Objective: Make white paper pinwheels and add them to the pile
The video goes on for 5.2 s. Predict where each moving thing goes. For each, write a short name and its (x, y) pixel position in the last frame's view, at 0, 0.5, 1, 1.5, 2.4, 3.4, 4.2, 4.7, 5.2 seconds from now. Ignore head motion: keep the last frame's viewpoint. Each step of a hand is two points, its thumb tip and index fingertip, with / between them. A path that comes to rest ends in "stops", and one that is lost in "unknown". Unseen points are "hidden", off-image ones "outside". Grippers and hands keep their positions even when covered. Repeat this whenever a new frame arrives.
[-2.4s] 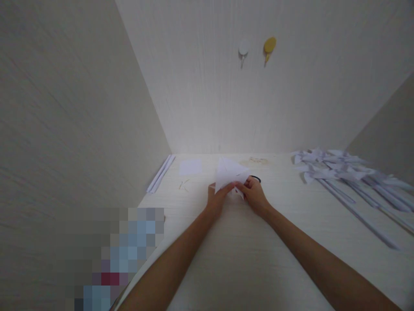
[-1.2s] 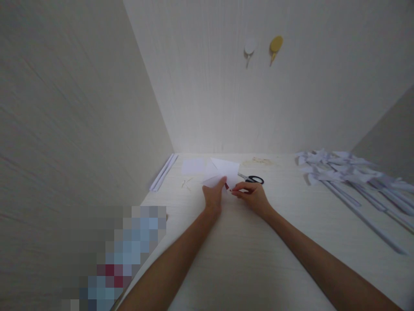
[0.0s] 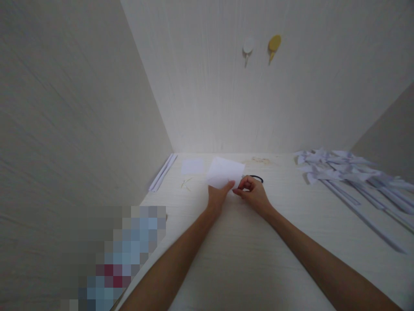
white paper square with diagonal cuts: (225, 173) (217, 170) (213, 171) (208, 170) (209, 172) stops
black-handled scissors: (250, 177) (247, 179) (246, 179) (248, 179) (244, 194) (242, 200) stops
left hand: (234, 182)/(228, 178) (229, 178)/(228, 182) (226, 177)/(224, 178) stops
right hand: (232, 190)/(242, 189) (250, 179)/(251, 180) (253, 181)/(253, 180) (257, 182)/(257, 182) (245, 200)/(252, 210) (241, 207)/(253, 215) stops

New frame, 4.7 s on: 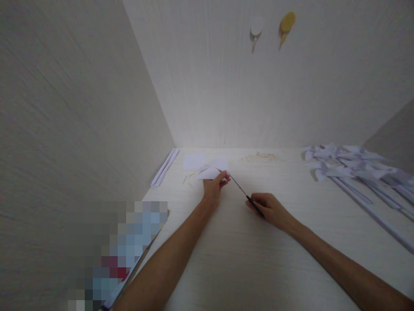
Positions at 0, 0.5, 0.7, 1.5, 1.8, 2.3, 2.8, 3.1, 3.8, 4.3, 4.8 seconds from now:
white paper square with diagonal cuts: (213, 168) (213, 169) (213, 169) (232, 168) (233, 169) (236, 171) (235, 173) (233, 173) (238, 173) stops
black-handled scissors: (246, 196) (246, 196) (246, 196) (260, 180) stops
left hand: (226, 171)/(225, 174) (226, 171)/(225, 174) (226, 171)/(224, 173) (246, 181)/(242, 185) (246, 181)/(242, 186) (249, 184)/(246, 190) (248, 184)/(246, 186) (246, 183)/(244, 187) (249, 186)/(247, 189) stops
right hand: (244, 203)/(256, 211) (244, 202)/(258, 211) (244, 202)/(258, 210) (249, 187)/(249, 189) (250, 186)/(251, 188) (250, 187)/(251, 189) (249, 189)/(252, 189) stops

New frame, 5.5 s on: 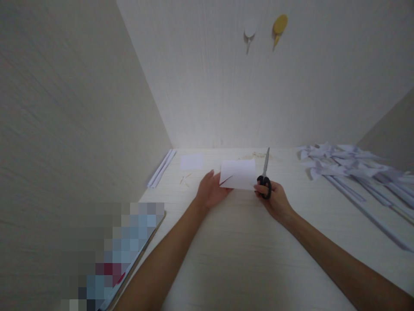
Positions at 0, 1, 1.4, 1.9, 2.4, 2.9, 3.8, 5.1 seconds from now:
black-handled scissors: (265, 176) (262, 180) (265, 178) (258, 182) (258, 182) (258, 182) stops
left hand: (216, 169)/(232, 170) (243, 179)/(242, 176) (248, 183)/(245, 181) (245, 183)/(240, 181) (244, 182)/(240, 182) (244, 182)/(240, 182) (244, 182)/(240, 183) (247, 184)/(243, 185)
right hand: (254, 187)/(256, 187) (245, 188)/(249, 191) (250, 184)/(255, 190) (245, 191)/(246, 193) (242, 194)/(244, 192) (242, 194)/(245, 193) (243, 193)/(244, 193) (246, 190)/(248, 194)

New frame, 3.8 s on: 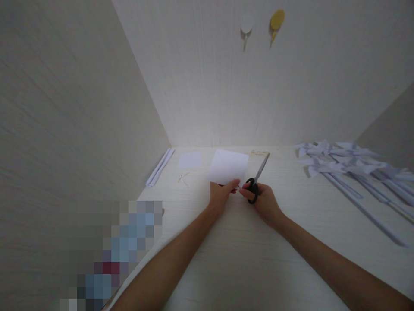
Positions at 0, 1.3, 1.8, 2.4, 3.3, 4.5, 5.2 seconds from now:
white paper square with diagonal cuts: (229, 167) (232, 170) (232, 171) (231, 171) (207, 164) (231, 170) (233, 169)
black-handled scissors: (256, 181) (258, 180) (259, 180) (259, 181) (244, 197) (259, 191) (262, 187)
left hand: (240, 180)/(236, 181) (243, 182)/(240, 183) (243, 182)/(240, 184) (244, 183)/(240, 183) (220, 169)/(219, 171) (244, 181)/(241, 187) (245, 182)/(242, 183)
right hand: (239, 191)/(241, 191) (242, 188)/(245, 192) (241, 188)/(245, 191) (242, 187)/(246, 192) (239, 208)/(255, 213) (243, 191)/(245, 190) (244, 188)/(248, 191)

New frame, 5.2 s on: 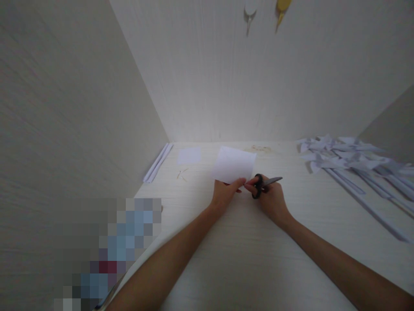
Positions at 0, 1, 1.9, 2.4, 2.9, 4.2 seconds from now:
white paper square with diagonal cuts: (234, 165) (228, 165) (209, 162) stops
black-handled scissors: (264, 183) (260, 180) (245, 195) stops
left hand: (246, 178)/(243, 179) (241, 175)/(239, 175) (222, 165)/(220, 166) stops
right hand: (246, 184)/(249, 187) (245, 184)/(251, 186) (239, 203)/(256, 212) stops

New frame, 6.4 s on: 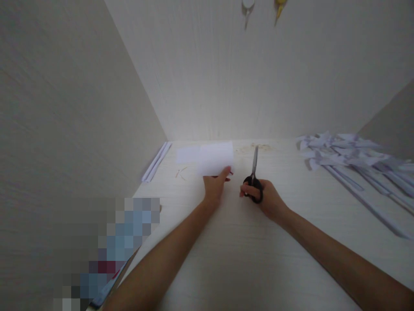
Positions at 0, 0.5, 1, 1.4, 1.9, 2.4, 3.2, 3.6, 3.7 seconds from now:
white paper square with diagonal cuts: (216, 159) (231, 161) (231, 163) (233, 164) (233, 165) (232, 168) (229, 163) (236, 167) (238, 166)
black-handled scissors: (253, 177) (258, 175) (259, 176) (259, 177) (259, 176) (258, 176) (260, 177) (265, 174) (267, 173)
left hand: (230, 167)/(228, 168) (243, 177)/(239, 178) (243, 176)/(239, 179) (244, 178)/(241, 180) (245, 178)/(242, 180) (216, 159)/(223, 165) (232, 166)/(227, 164) (243, 175)/(238, 168) (246, 178)/(242, 169)
right hand: (241, 187)/(243, 192) (243, 183)/(245, 184) (245, 183)/(244, 186) (244, 184)/(244, 192) (244, 185)/(244, 191) (245, 187)/(247, 192) (241, 182)/(243, 185) (247, 179)/(250, 184) (248, 178)/(251, 184)

